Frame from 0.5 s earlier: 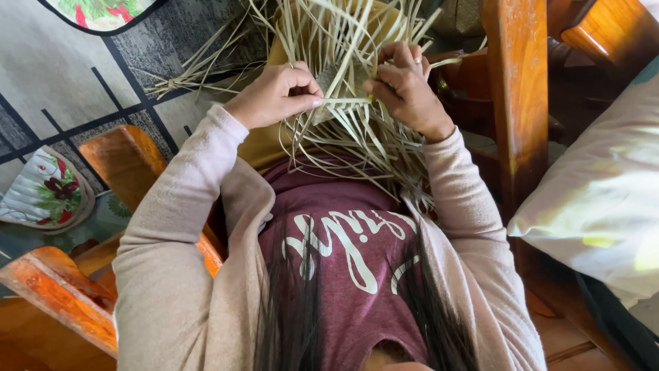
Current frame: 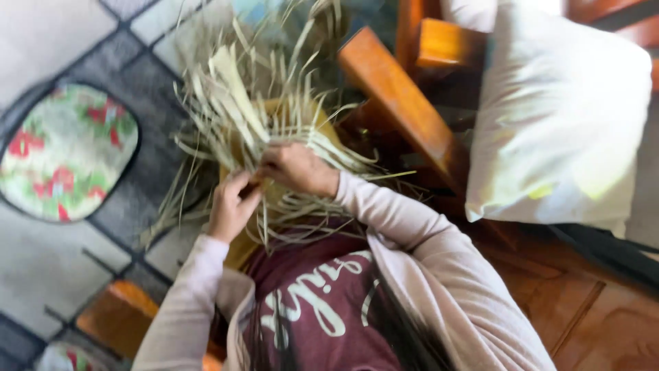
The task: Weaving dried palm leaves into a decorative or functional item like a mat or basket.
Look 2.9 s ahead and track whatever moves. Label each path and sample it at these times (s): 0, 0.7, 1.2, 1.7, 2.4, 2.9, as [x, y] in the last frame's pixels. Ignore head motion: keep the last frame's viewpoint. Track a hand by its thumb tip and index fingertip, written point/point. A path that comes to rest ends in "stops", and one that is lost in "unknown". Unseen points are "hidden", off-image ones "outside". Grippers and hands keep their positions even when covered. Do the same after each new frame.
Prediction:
partly woven dried palm leaves: [266, 136] [277, 167] [282, 161] [286, 153] [271, 148] [284, 150]
left hand: [263, 187]/[263, 185] [263, 182]/[265, 187] [275, 180]/[272, 180] [288, 189]/[281, 182] [285, 181]/[281, 178] [279, 178]/[277, 182]
right hand: [260, 171]/[268, 168] [263, 212]/[266, 210] [291, 193]/[282, 191] [284, 186]/[284, 188] [278, 159]/[287, 165] [289, 197]/[299, 193]

